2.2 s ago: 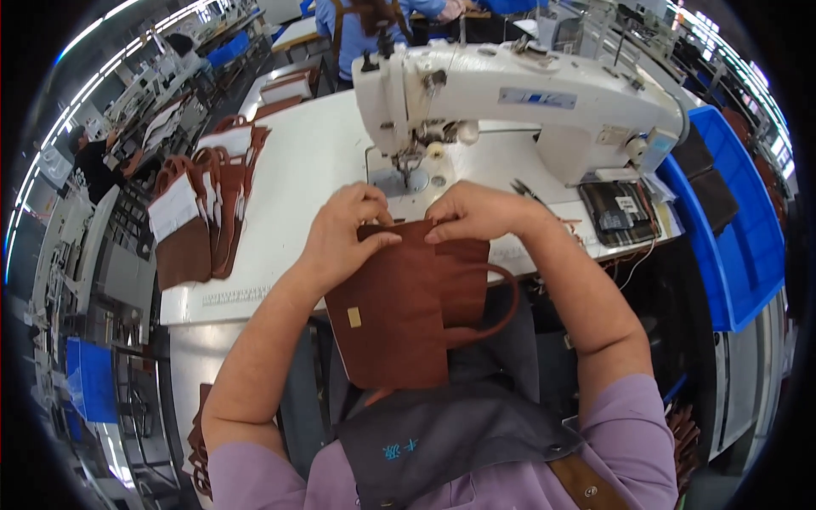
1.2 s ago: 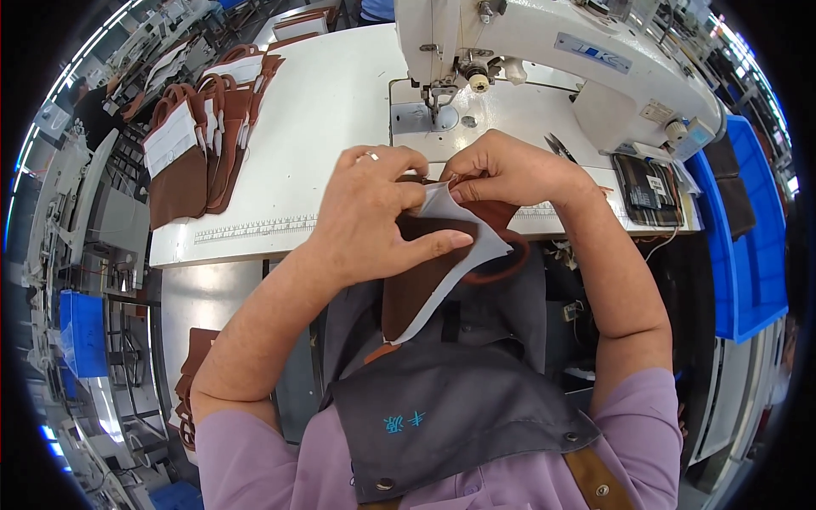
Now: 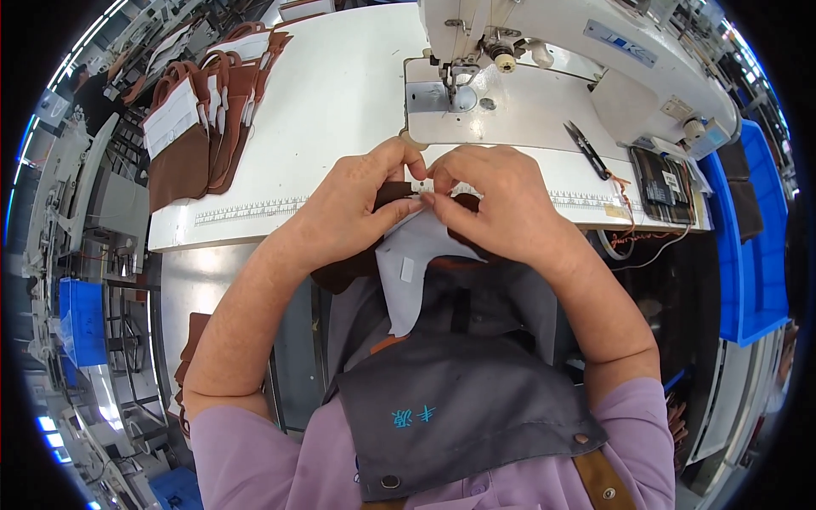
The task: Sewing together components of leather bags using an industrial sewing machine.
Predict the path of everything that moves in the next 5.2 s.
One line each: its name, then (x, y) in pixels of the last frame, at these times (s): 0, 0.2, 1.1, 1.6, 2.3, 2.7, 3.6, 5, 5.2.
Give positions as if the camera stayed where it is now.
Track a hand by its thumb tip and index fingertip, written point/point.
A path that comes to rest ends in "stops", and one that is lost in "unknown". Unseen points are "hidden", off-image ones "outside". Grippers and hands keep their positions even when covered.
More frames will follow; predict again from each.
brown leather bag assembly with white lining: (411, 245) (395, 255) (377, 255) (380, 250) (377, 244) (378, 248) (453, 218) (465, 194) (464, 196)
left hand: (415, 206)/(414, 176) (395, 221)/(396, 190) (368, 218)/(360, 209) (370, 214)/(356, 209) (373, 214)/(353, 210) (374, 216)/(349, 188) (443, 121)/(434, 117) (456, 150)/(461, 118) (453, 149)/(459, 118)
right hand: (435, 198)/(448, 181) (424, 229)/(428, 207) (413, 219)/(420, 216) (416, 216)/(428, 218) (411, 213)/(431, 216) (412, 210)/(416, 206) (472, 123)/(474, 121) (476, 113)/(479, 105) (476, 112)/(479, 105)

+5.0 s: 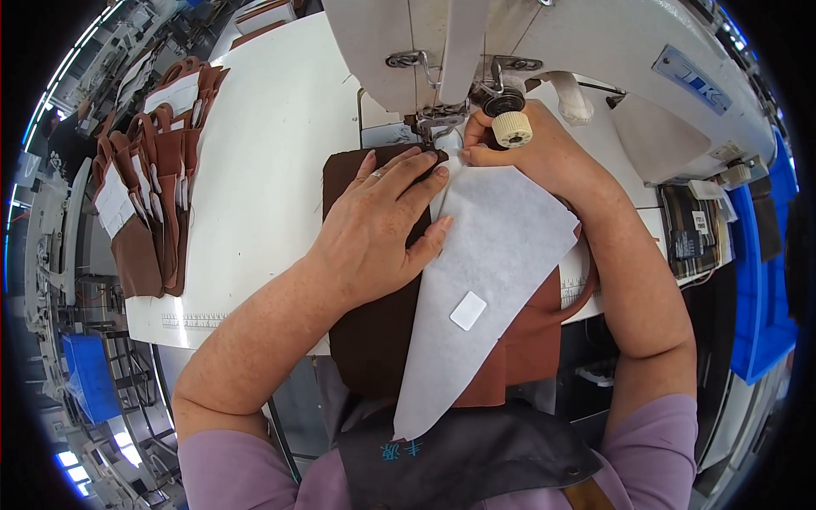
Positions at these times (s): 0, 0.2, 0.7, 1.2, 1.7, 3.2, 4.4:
brown leather bag assembly with white lining: (453, 278) (452, 278) (450, 274) (442, 266) (363, 229) (331, 185) (331, 177)
left hand: (437, 222)/(442, 174) (434, 221)/(439, 174) (430, 221)/(438, 173) (427, 212)/(432, 168) (393, 190)/(390, 144) (384, 192)/(397, 135) (398, 174)/(383, 131)
right hand: (463, 158)/(467, 140) (463, 157)/(466, 140) (461, 156)/(470, 137) (461, 154)/(478, 125) (442, 182)/(456, 179) (448, 181)/(444, 167) (436, 183)/(434, 162)

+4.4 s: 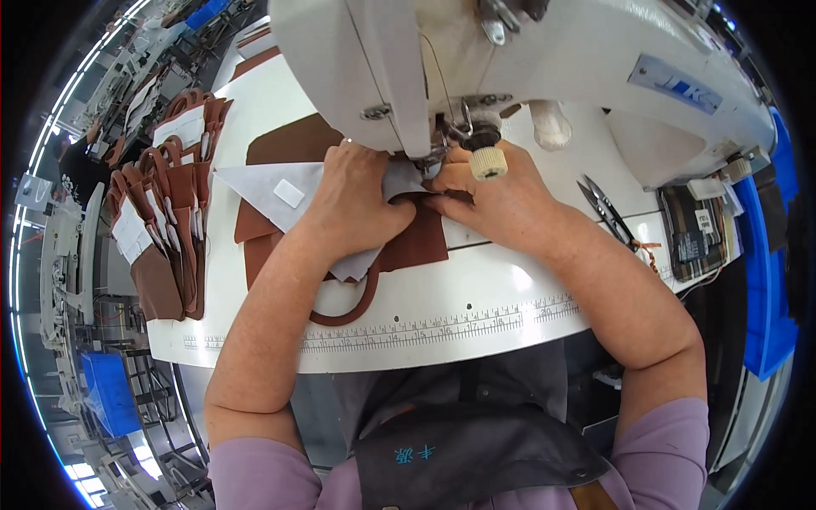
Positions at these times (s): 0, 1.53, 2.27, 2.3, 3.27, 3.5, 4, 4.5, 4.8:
left hand: (401, 200)/(385, 159) (405, 210)/(417, 199) (395, 207)/(408, 196) (394, 208)/(407, 197) (392, 196)/(410, 183) (397, 180)/(411, 163) (395, 179)/(410, 162) (397, 186)/(406, 170) (396, 198)/(407, 183)
right hand: (438, 207)/(435, 187) (452, 204)/(450, 196) (457, 201)/(452, 194) (458, 200)/(452, 193) (460, 190)/(446, 183) (468, 171)/(459, 162) (474, 146)/(463, 142) (476, 118)/(467, 147) (469, 135)/(468, 168)

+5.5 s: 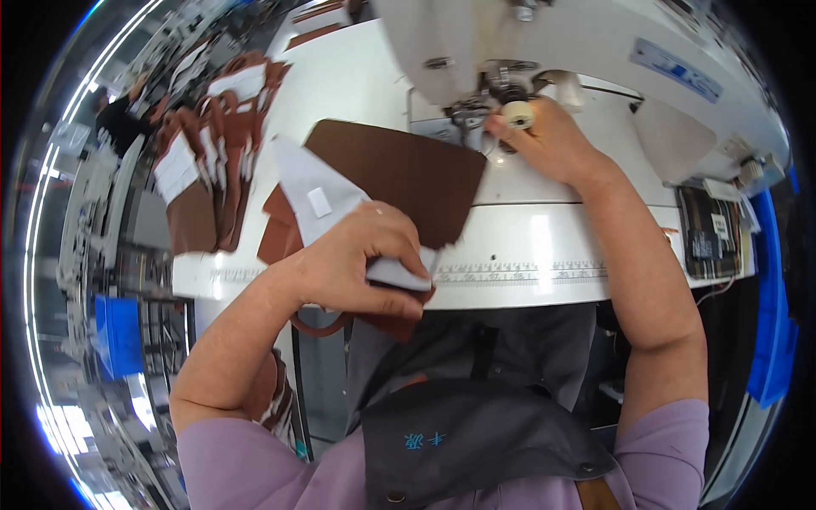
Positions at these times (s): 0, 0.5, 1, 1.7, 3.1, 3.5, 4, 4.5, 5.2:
brown leather bag assembly with white lining: (370, 217) (343, 258) (377, 328) (400, 347) (366, 293) (360, 292) (340, 297) (341, 355) (328, 368)
left hand: (414, 310)/(415, 276) (281, 303)/(275, 300) (281, 321)/(286, 305) (293, 299)/(297, 277) (492, 367)/(448, 291) (485, 333)/(469, 285) (278, 268)/(275, 267) (374, 328)/(354, 323) (320, 338)/(307, 346)
right hand: (487, 127)/(498, 133) (437, 229)/(418, 190) (496, 287)/(484, 251) (460, 325)/(463, 311) (395, 223)/(393, 222) (394, 225)/(389, 230) (383, 270)/(395, 276) (389, 323)/(392, 313) (354, 340)/(362, 332)

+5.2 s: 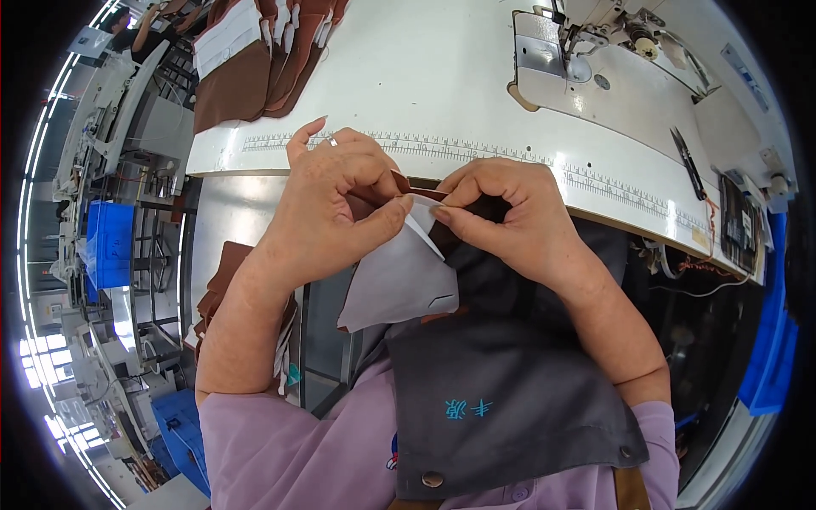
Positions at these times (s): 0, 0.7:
left hand: (401, 209)/(382, 216) (393, 224)/(377, 232)
right hand: (445, 215)/(453, 210) (445, 229)/(456, 230)

